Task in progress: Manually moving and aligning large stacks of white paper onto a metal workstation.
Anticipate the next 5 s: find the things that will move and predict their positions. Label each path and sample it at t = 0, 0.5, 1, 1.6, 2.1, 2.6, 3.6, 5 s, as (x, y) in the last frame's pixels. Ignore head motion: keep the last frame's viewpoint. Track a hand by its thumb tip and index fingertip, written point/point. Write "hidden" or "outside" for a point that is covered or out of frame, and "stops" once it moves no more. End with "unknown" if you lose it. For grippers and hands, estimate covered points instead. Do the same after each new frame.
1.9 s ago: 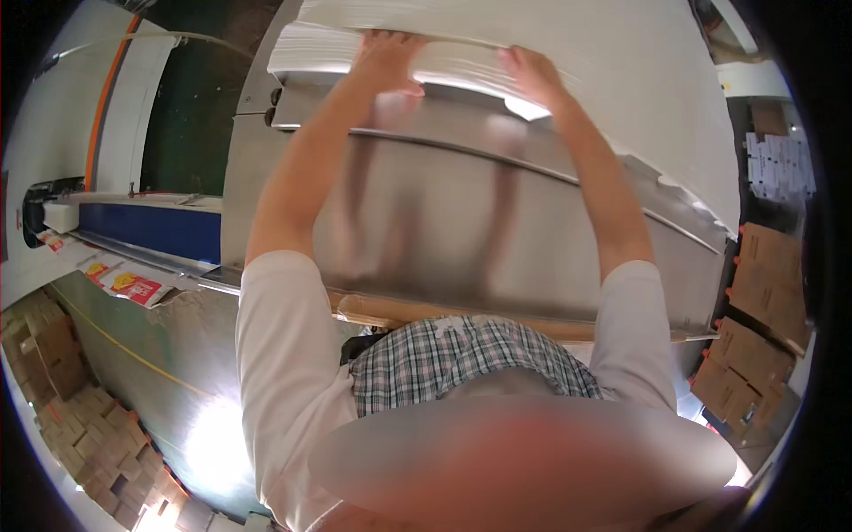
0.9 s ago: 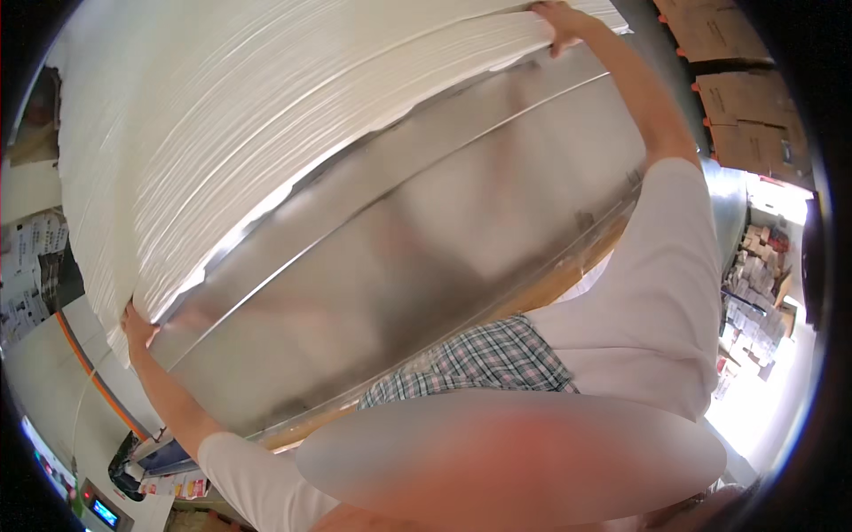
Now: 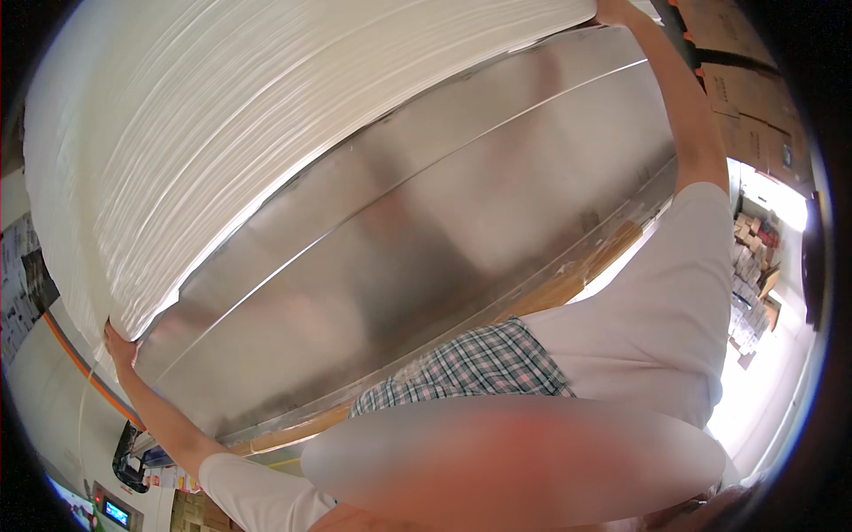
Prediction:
long bundle of white paper sheets: (306, 93) (281, 128) (243, 286) (382, 337) (341, 270) (315, 336) (233, 386) (218, 407)
left hand: (136, 339)/(107, 315) (133, 333)/(109, 316) (107, 385)/(86, 388) (232, 429)/(209, 422) (179, 379)/(176, 364) (268, 410)/(260, 405) (179, 435)/(175, 438) (220, 411)/(204, 407)
right hand: (587, 17)/outside (607, 2)/outside unknown

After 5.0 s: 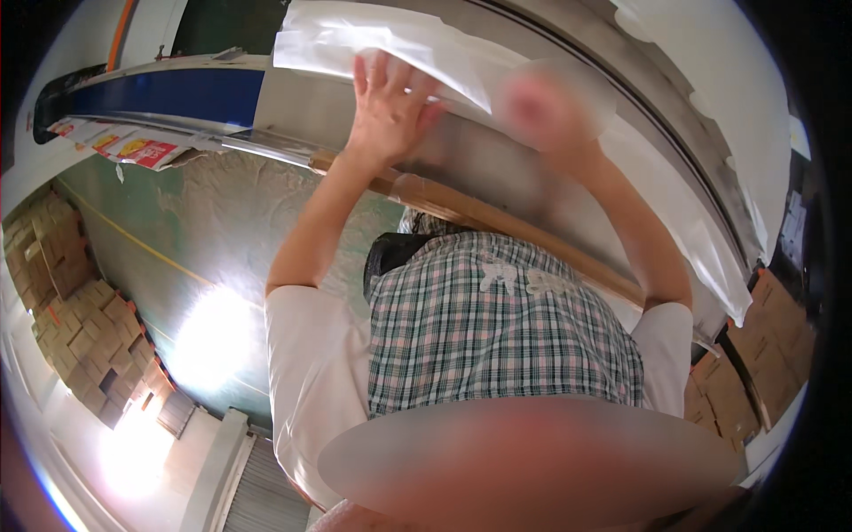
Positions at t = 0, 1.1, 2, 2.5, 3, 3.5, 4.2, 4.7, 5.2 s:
long bundle of white paper sheets: (586, 120) (535, 80) (557, 112) (561, 121) (555, 119) (607, 142) (651, 202) (673, 212) (674, 212)
left hand: (439, 105)/(439, 77) (315, 25)/(308, 8) (388, 14)/outside (389, 8)/(377, 2) outside/(330, 3) (366, 1)/(352, 4) (399, 52)/(377, 31) (400, 46)/(388, 44) (380, 51)/(365, 51)
right hand: (507, 103)/(510, 90) (430, 90)/(411, 61) (576, 146)/(570, 129) (595, 144)/(591, 135) (595, 141)/(590, 133) (582, 147)/(582, 140) (706, 269)/(698, 257) (734, 280)/(733, 281) (749, 278)/(753, 283)

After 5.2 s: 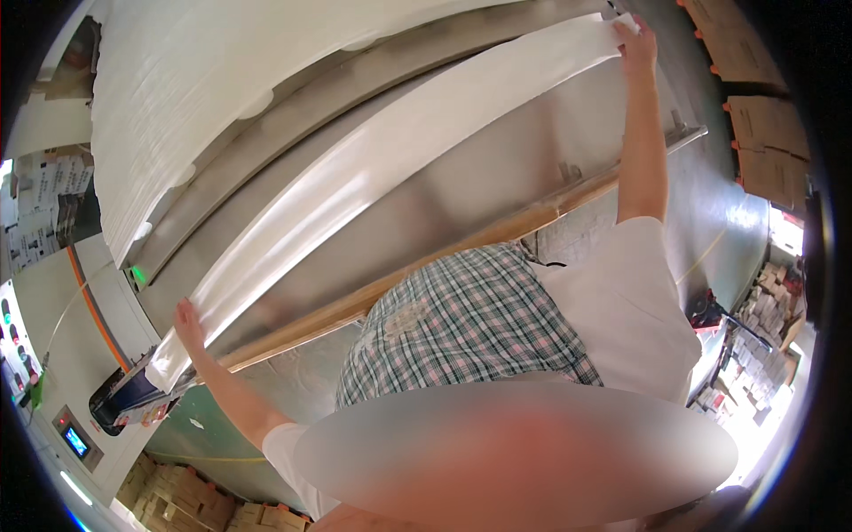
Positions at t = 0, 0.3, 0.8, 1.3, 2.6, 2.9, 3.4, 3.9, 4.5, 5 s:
long bundle of white paper sheets: (373, 160) (384, 155) (381, 157) (376, 162) (214, 315) (185, 343) (97, 394) stops
left hand: (184, 301)/(188, 299) (190, 293)/(186, 292) (190, 293)/(186, 292) (221, 265)/(207, 256) (232, 319)/(217, 317) (240, 316)/(226, 311) (187, 313)/(178, 305) (116, 239)/(119, 236) (116, 234)/(123, 226) (175, 214)/(155, 186)
right hand: (615, 26)/(630, 21) (627, 49)/(647, 46) (623, 43)/(632, 40) (595, 45)/(591, 39) (369, 220)/(354, 197) (281, 279)/(279, 259) (267, 173)/(272, 188) (267, 158)/(273, 173) (272, 168)/(278, 184) (216, 200)/(225, 201)

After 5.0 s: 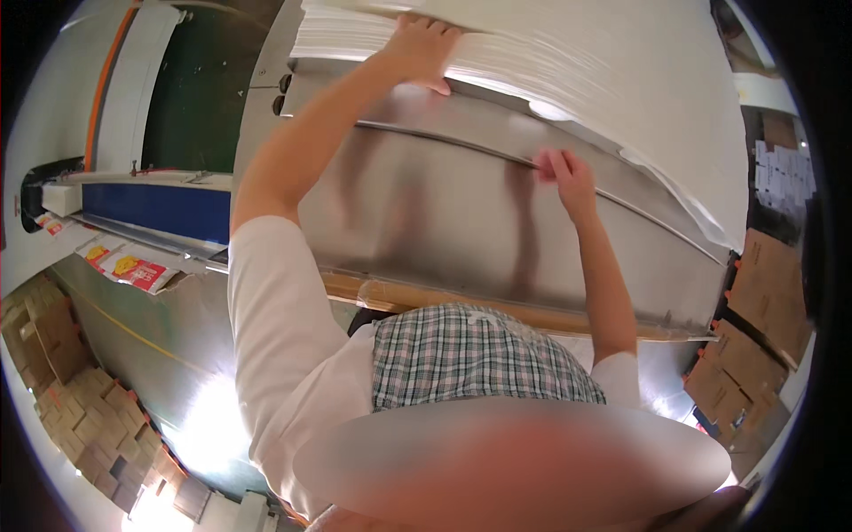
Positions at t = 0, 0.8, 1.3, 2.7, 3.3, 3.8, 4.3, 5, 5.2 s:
long bundle of white paper sheets: (519, 77) (557, 81) (621, 127) (620, 211) (569, 272) (548, 241) (552, 248) (447, 237) (469, 206)
left hand: (444, 83)/(455, 35) (408, 65)/(414, 13) (339, 69)/(360, 15) (277, 115)/(272, 73) (294, 250)/(294, 202) (326, 193)/(334, 165) (351, 226)/(355, 186) (391, 211)/(399, 172) (391, 175)/(394, 155)
right hand: (548, 148)/(535, 150) (603, 97)/(606, 95) (704, 228)/(706, 187) (740, 284)/(750, 276) (698, 309)/(702, 292) (704, 286)/(696, 271) (655, 223)/(648, 214) (379, 83)/(378, 84) (376, 35)/(372, 34)

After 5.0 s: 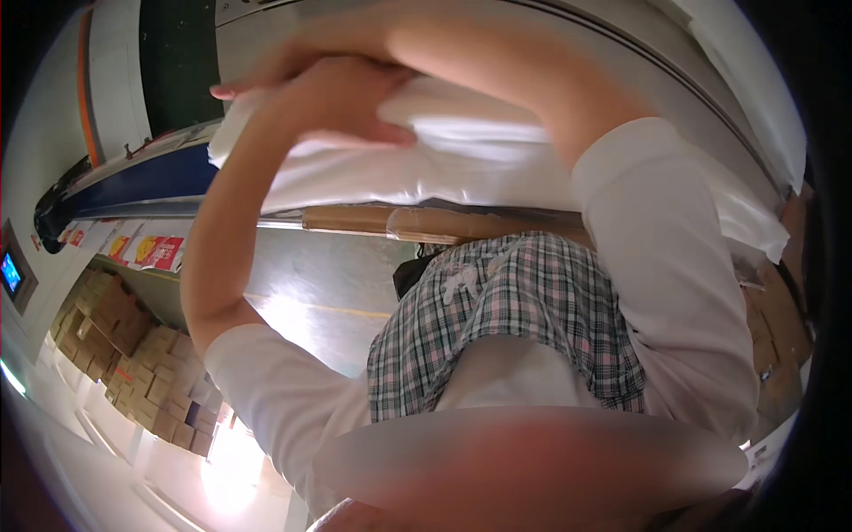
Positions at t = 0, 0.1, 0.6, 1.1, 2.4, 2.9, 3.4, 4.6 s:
long bundle of white paper sheets: (506, 146) (532, 112) (573, 92) (606, 151) (576, 77) (591, 117) (645, 147) (712, 183)
left hand: (433, 116)/(441, 65) (431, 70)/(433, 45) (433, 14)/outside (560, 165)/(570, 144) (242, 50)/(229, 35) (286, 47)/(282, 42) (340, 57)/(326, 51) (425, 54)/(388, 43)
right hand: outside outside (544, 146)/(508, 113) (559, 98)/(554, 82) (484, 70)/(470, 58) (633, 150)/(636, 132) (746, 217)/(752, 208) (774, 240)/(776, 238)

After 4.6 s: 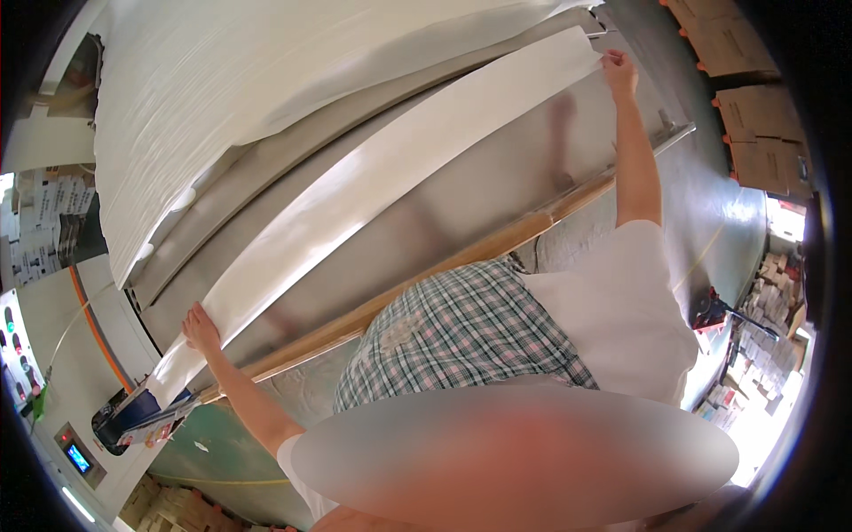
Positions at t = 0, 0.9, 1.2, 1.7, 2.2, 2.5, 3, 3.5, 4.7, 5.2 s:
long bundle of white paper sheets: (373, 176) (305, 233) (276, 298) (209, 352) (102, 420) (102, 420) (102, 420) (102, 420) (102, 420) hidden
long bundle of white paper sheets: hidden hidden hidden hidden hidden hidden hidden (186, 192) (207, 160) (273, 113)
left hand: (197, 305)/(192, 305) (197, 304)/(188, 300) (228, 339)/(209, 337) (238, 338)/(222, 336) (249, 351)/(238, 344) (141, 302)/(136, 299) (112, 255)/(116, 247) (123, 263)/(127, 256) (170, 238)/(149, 206) (160, 269)/(139, 232)
right hand: (603, 57)/(605, 52) (477, 30)/(479, 32) (492, 144)/(477, 136) (312, 272)/(309, 262) (242, 244)/(249, 255) (263, 195)/(263, 214) (258, 188)/(261, 206) (265, 203)/(268, 221) (235, 116)/(246, 104) (404, 61)/(382, 23)

